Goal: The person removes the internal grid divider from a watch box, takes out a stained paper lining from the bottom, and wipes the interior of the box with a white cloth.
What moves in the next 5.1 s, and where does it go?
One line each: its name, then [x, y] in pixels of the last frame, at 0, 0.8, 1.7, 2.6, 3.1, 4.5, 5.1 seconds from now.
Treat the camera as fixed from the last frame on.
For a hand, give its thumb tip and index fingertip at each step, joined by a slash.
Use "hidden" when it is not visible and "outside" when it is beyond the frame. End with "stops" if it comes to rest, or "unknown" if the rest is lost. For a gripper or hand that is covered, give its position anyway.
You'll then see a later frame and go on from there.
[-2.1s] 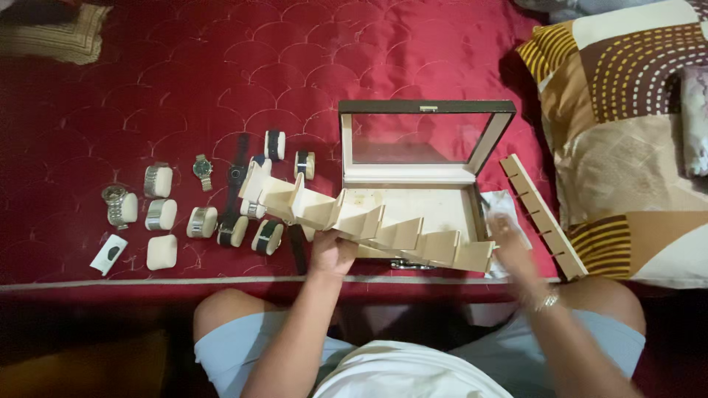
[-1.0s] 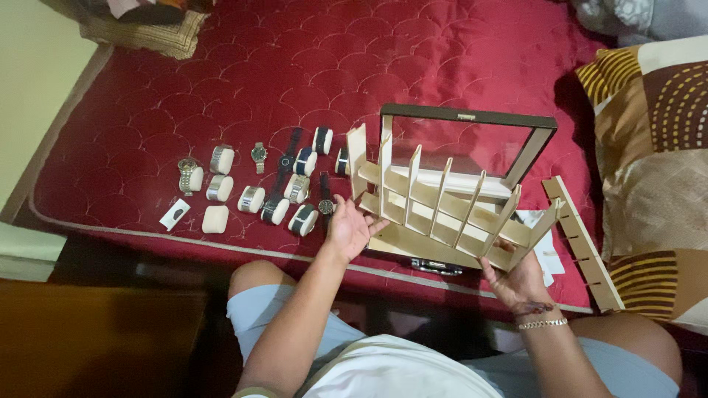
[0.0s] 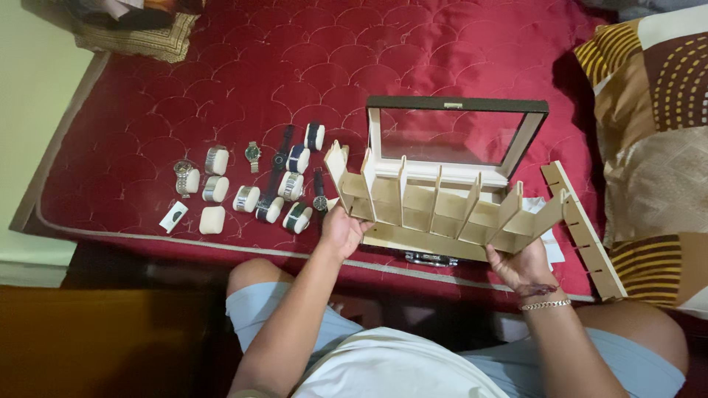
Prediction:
beige grid divider: [436, 206] [429, 215] [436, 219] [428, 224] [421, 252] [414, 348] [414, 340]
left hand: [348, 201]/[363, 193] [344, 203]/[359, 195] [348, 215]/[356, 205] [338, 222]/[350, 216] [335, 221]/[346, 227] [330, 269]/[343, 275] [315, 267]/[333, 270]
right hand: [522, 216]/[500, 215] [512, 221]/[494, 219] [514, 222]/[494, 220] [521, 222]/[488, 209] [510, 233]/[483, 229] [516, 288]/[493, 291] [517, 303]/[491, 286]

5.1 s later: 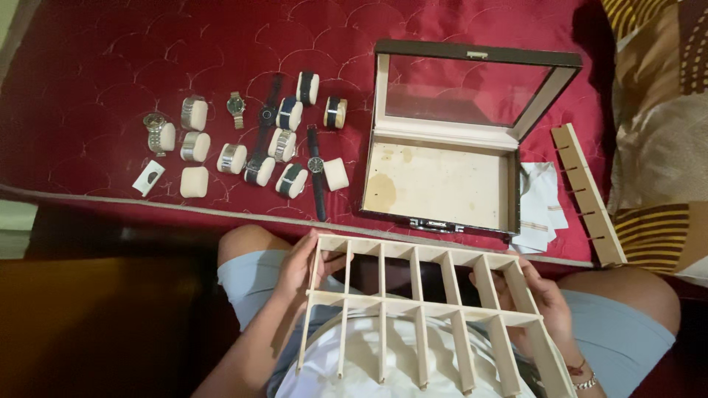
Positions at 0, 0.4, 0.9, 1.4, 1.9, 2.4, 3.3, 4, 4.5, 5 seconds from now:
beige grid divider: [419, 308] [418, 306] [418, 307] [419, 308] [421, 310] [426, 316] [424, 317] [424, 317] [429, 323] [427, 325]
left hand: [312, 235]/[332, 237] [308, 235]/[334, 233] [326, 240]/[338, 230] [317, 235]/[343, 223] [316, 227]/[348, 233] [324, 227]/[352, 236] [324, 229]/[339, 235] [313, 236]/[333, 238] [313, 249]/[328, 246] [314, 248]/[326, 250]
right hand: [529, 270]/[500, 252] [524, 275]/[503, 247] [527, 278]/[509, 251] [530, 280]/[512, 251] [535, 277]/[517, 251] [542, 255]/[515, 255] [533, 255]/[512, 261] [537, 253]/[515, 255] [558, 265]/[539, 253] [555, 268]/[539, 258]

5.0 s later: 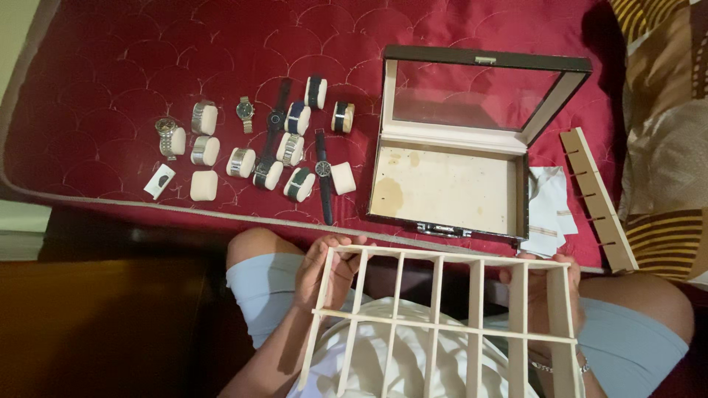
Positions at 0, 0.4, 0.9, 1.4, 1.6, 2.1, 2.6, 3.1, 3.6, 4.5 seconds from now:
beige grid divider: [435, 325] [433, 321] [431, 316] [428, 319] [426, 320] [428, 316] [422, 305] [408, 292] [359, 265] [286, 37]
left hand: [322, 247]/[334, 249] [328, 267]/[342, 234] [325, 262]/[335, 227] [323, 261]/[328, 235] [323, 259]/[329, 234] [325, 261]/[335, 234] [325, 265]/[329, 235] [302, 264]/[307, 238] [260, 266]/[263, 239] [219, 22]/[224, 10]
right hand: [565, 269]/[548, 259] [561, 269]/[546, 262] [555, 265]/[548, 255] [561, 271]/[546, 255] [563, 272]/[547, 259] [581, 269]/[539, 248] [535, 291]/[505, 259] [506, 267]/[477, 251] [433, 213]/[413, 195] [339, 3]/outside

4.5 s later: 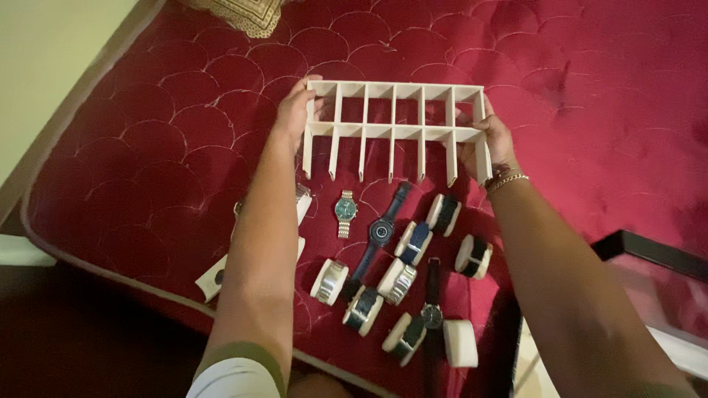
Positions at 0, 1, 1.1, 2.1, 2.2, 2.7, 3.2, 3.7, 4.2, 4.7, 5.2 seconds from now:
beige grid divider: [393, 130] [388, 126] [387, 128] [386, 151] stops
watch box with glass lid: [603, 337] [603, 337] [603, 337] [603, 337] [603, 337] [604, 331] [593, 317] [605, 335] [623, 332] [627, 337] [620, 337]
white cloth: outside outside outside outside outside outside outside outside [585, 339] [598, 342] outside
left hand: [313, 91]/[322, 77] [316, 88]/[312, 83] [316, 89]/[312, 85] outside outside [481, 376]/[477, 339] [475, 371]/[467, 330] [510, 368]/[498, 340] [505, 359]/[487, 321] [505, 360]/[490, 320] [510, 364]/[493, 321]
right hand: [479, 119]/[473, 88] [470, 107]/[470, 99] [468, 105]/[464, 104] outside outside outside outside outside/[707, 397] [573, 368]/[569, 342] [559, 336]/[572, 325] outside

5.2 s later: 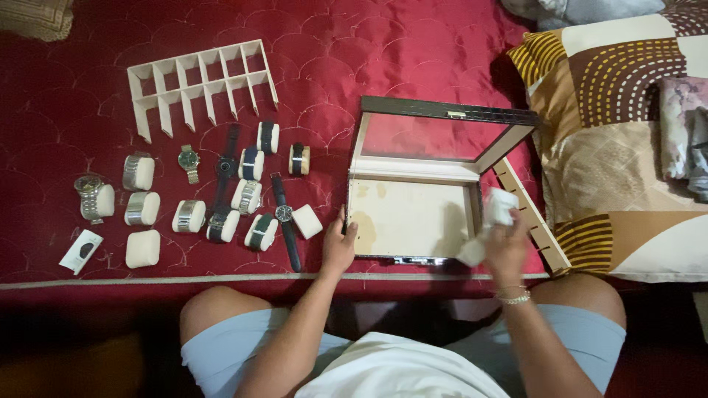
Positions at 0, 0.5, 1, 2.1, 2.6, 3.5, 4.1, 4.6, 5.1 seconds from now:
white cloth: [494, 219] [511, 236] stops
left hand: [358, 222]/[346, 204] [357, 224]/[344, 204] [359, 227]/[347, 207] [360, 227]/[343, 208] [360, 227]/[343, 208] [363, 231]/[343, 209] [371, 237]/[340, 211] [379, 225]/[354, 192] [368, 224]/[362, 200]
right hand: [496, 223]/[512, 209] [460, 223]/[459, 214] [440, 196]/[446, 192] [367, 191]/[360, 178] [366, 188]/[366, 178] [364, 200]/[365, 187] [397, 208]/[392, 199] [392, 189]/[386, 183] [479, 221]/[482, 210]

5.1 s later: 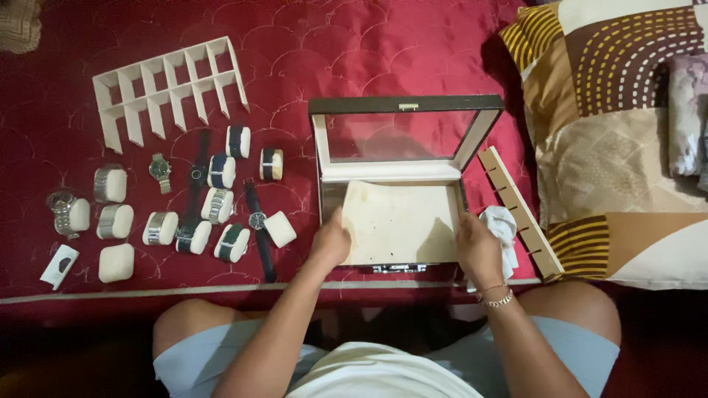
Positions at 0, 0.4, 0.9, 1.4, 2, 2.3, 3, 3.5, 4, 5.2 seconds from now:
stained paper lining: [399, 223] [396, 224] [390, 224] [388, 225] [384, 222] [386, 220] [395, 209] [397, 208] [398, 218] [405, 214]
left hand: [344, 230]/[338, 204] [338, 229]/[337, 200] [329, 235]/[324, 210] [330, 232]/[326, 205] [326, 229]/[323, 199] [325, 229]/[322, 198] [334, 222]/[333, 195] [336, 225]/[338, 202] [336, 229]/[341, 210] [336, 222]/[335, 211]
right hand: [459, 225]/[462, 212] [454, 229]/[457, 223] [454, 230]/[456, 213] [434, 229]/[444, 216] [434, 223]/[454, 203] [438, 222]/[441, 209] [452, 216]/[447, 201] [460, 218]/[452, 201] [463, 234]/[455, 220] [467, 227]/[462, 215]

